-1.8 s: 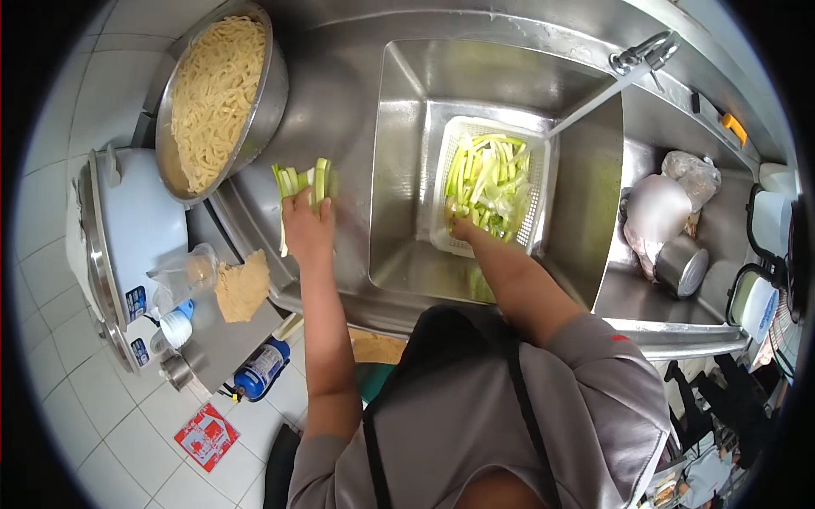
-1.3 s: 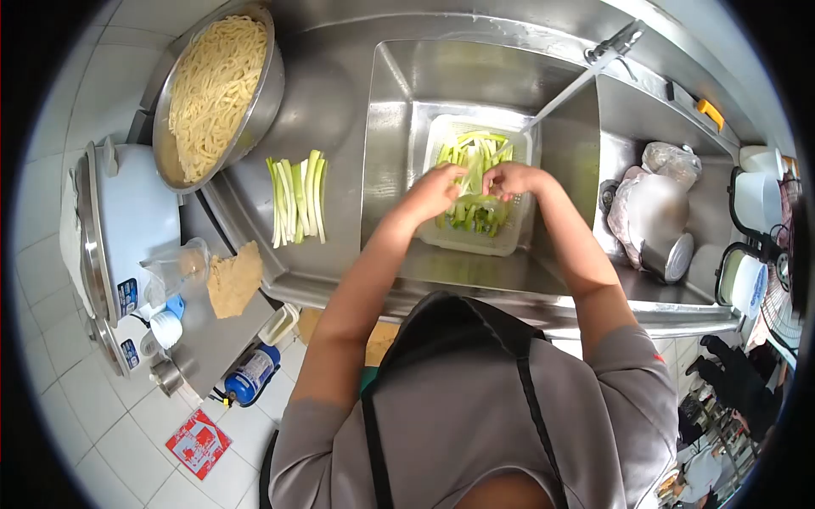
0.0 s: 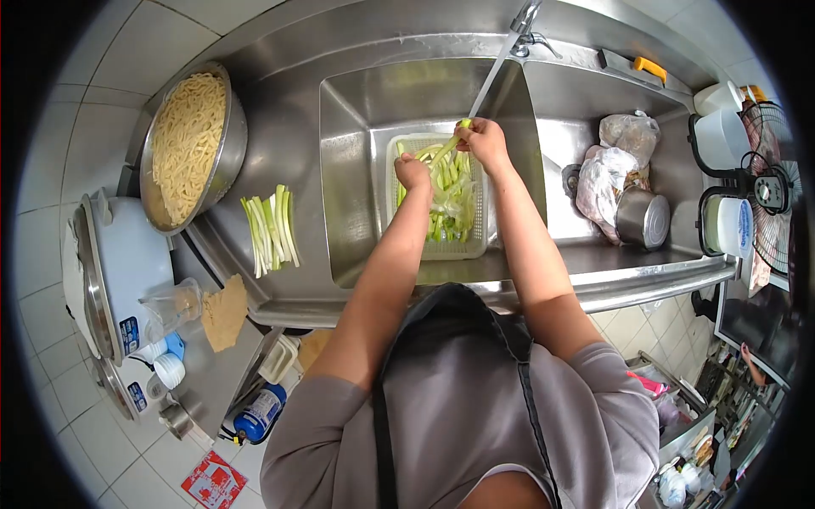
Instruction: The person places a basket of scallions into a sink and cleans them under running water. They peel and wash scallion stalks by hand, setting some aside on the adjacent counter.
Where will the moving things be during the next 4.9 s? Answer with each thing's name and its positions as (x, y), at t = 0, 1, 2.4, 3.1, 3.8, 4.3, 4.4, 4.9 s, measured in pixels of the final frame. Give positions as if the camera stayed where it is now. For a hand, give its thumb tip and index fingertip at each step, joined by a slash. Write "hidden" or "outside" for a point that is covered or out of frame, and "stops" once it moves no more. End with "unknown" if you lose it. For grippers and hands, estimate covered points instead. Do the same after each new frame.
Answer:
scallion stalk: (446, 148) (485, 103) (362, 163) (275, 216) (275, 222) stops
scallion stalk: hidden hidden hidden hidden (433, 183) (399, 186) (393, 177) (465, 135)
left hand: (404, 155)/(411, 156) (471, 99)/(479, 118) (362, 144)/(370, 143) (281, 212)/(259, 197) (437, 172)/(439, 175) (398, 184)/(404, 193) (392, 172)/(401, 180) (461, 128)/(470, 142)
right hand: (457, 128)/(458, 133) (495, 82)/(496, 79) (430, 179)/(428, 182) (404, 228)/(409, 225) (439, 169)/(440, 166) (468, 172)/(471, 170) (464, 162)/(466, 157) (476, 95)/(468, 99)

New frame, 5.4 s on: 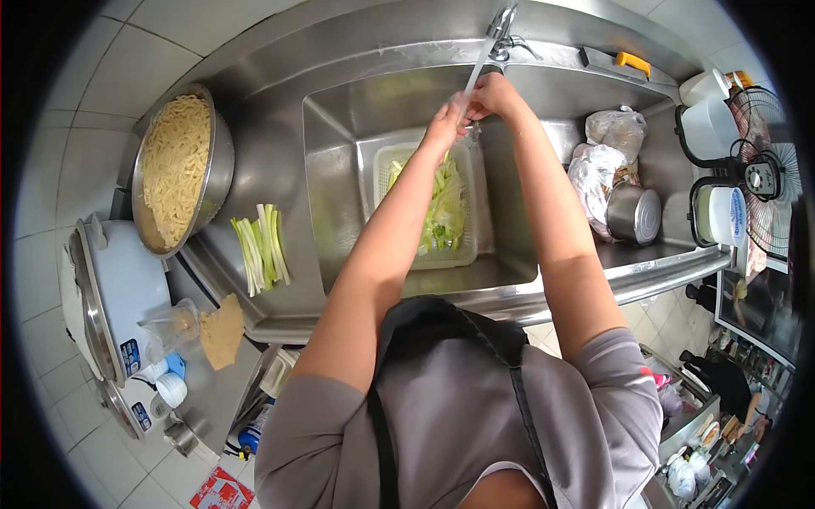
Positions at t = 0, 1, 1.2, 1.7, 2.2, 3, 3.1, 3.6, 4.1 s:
scallion stalk: (466, 112) (418, 153) (418, 158) (287, 212) (279, 234) (279, 234) (279, 234) (279, 234) hidden
scallion stalk: hidden hidden hidden hidden hidden (467, 151) (453, 152) (356, 184) (278, 225)
left hand: (458, 103)/(468, 112) (395, 143)/(394, 136) (405, 144)/(401, 135) (289, 187)/(282, 180) (281, 200)/(268, 186) (464, 113)/(471, 124) (439, 108)/(449, 117) (363, 166)/(364, 171) (282, 222)/(272, 220)
right hand: (463, 92)/(467, 97) (438, 152)/(440, 157) (435, 165)/(432, 165) (429, 189)/(431, 187) (393, 220)/(393, 214) (467, 170)/(471, 158) (462, 180)/(466, 168) (393, 210)/(389, 206) (388, 205)/(392, 202)

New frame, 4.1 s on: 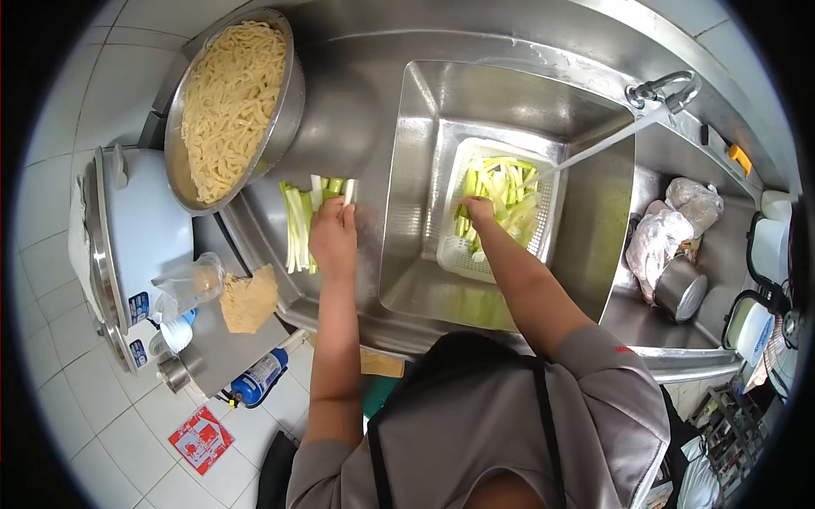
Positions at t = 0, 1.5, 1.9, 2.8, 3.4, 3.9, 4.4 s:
scallion stalk: (348, 211) (346, 229) (346, 229) (346, 229) (346, 229) hidden hidden
pair of scallion stalks: hidden (563, 182) (566, 177) (555, 164) (565, 163) (377, 183) (344, 212)
left hand: (353, 209)/(340, 203) (577, 162)/(585, 166) (583, 157)/(589, 168) (537, 175)/(545, 171) (576, 175)/(565, 188) (385, 218)/(359, 220) (360, 215)/(343, 206)
right hand: (460, 201)/(464, 199) (580, 150)/(582, 134) (584, 134)/(588, 139) (604, 132)/(610, 136) (609, 137)/(602, 125) (546, 175)/(543, 176) (477, 215)/(471, 211)

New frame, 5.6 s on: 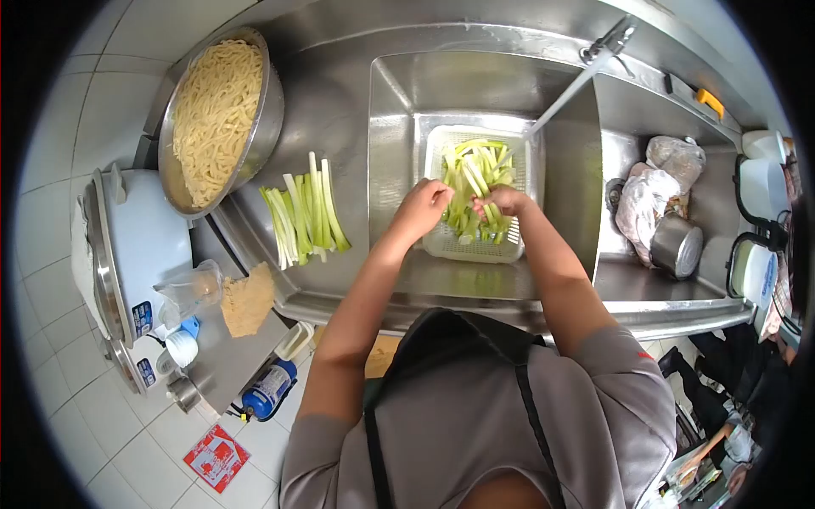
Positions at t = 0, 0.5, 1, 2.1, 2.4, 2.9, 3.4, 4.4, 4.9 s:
pair of scallion stalks: (480, 187) (514, 149) (525, 144) (496, 150) (491, 158) (492, 166) (491, 168) (449, 137) (471, 137)
left hand: (448, 194)/(446, 194) (516, 127)/(521, 134) (523, 112)/(543, 130) (494, 119)/(511, 139) (488, 128)/(505, 144) (487, 136)/(498, 144) (489, 138)/(502, 146) (433, 106)/(452, 106) (461, 113)/(471, 109)
right hand: (475, 200)/(474, 200) (537, 118)/(533, 115) (540, 97)/(536, 95) (515, 131)/(511, 125) (505, 122)/(503, 122) (516, 154)/(520, 152) (510, 141)/(516, 132) (501, 244)/(497, 242) (479, 135)/(481, 131)

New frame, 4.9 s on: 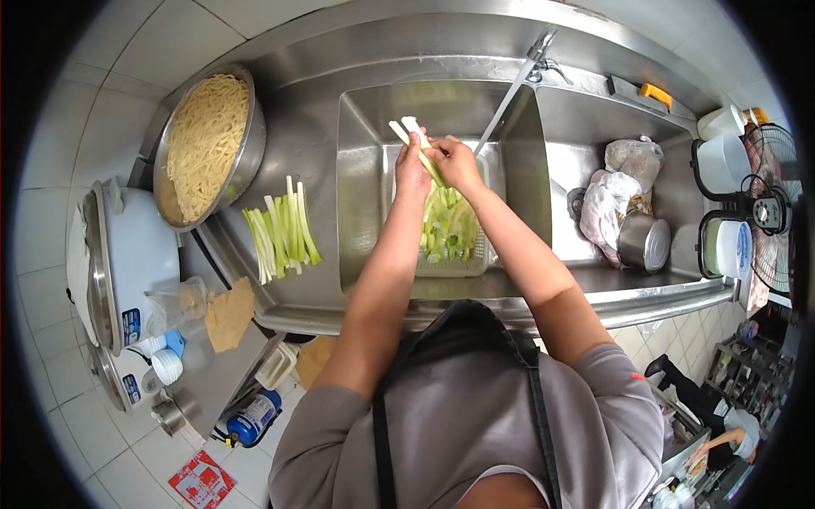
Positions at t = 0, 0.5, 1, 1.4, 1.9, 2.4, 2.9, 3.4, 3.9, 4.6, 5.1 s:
white plastic basket of scallions: (441, 214) (441, 214) (441, 214) (441, 214) (456, 211) stops
pair of scallion stalks: (422, 154) (429, 157) (422, 164) (419, 169) (414, 181) (438, 177) (432, 176) (433, 176) (434, 184) (392, 162) (430, 163)
left hand: (412, 134)/(422, 130) (431, 140)/(432, 140) (424, 148)/(420, 141) (418, 149)/(415, 146) (415, 162)/(414, 159) (444, 160)/(444, 154) (436, 158)/(435, 153) (437, 156)/(437, 151) (426, 150)/(431, 154) (370, 139)/(381, 139) (420, 133)/(429, 138)
right hand: (428, 151)/(431, 148) (440, 146)/(444, 151) (439, 150)/(441, 156) (435, 159)/(435, 164) (488, 245)/(488, 239) (441, 149)/(444, 139) (439, 147)/(443, 150) (439, 141)/(441, 145) (435, 157)/(443, 162) (478, 198)/(485, 195) (434, 155)/(444, 156)

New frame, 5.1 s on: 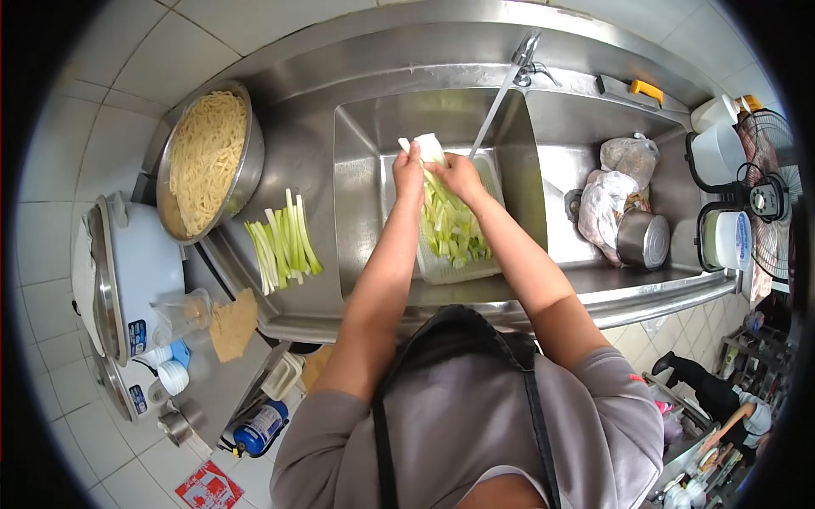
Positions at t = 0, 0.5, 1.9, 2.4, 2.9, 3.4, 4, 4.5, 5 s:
pair of scallion stalks: (424, 172) (442, 162) (417, 150) (442, 154) (484, 146) (487, 155) (490, 155) (469, 157) (459, 156)
left hand: (413, 143)/(422, 147) (432, 135)/(440, 133) (380, 118)/(410, 129) (416, 118)/(441, 133) (465, 105)/(481, 105) (485, 122)/(499, 134) (461, 151)/(474, 168) (451, 169)/(460, 174) (445, 168)/(446, 165)
right hand: (427, 164)/(438, 165) (450, 147)/(449, 149) (458, 206)/(468, 203) (477, 155)/(472, 151) (467, 120)/(470, 118) (481, 108)/(481, 109) (473, 134)/(474, 131) (464, 145)/(472, 138) (453, 140)/(460, 136)

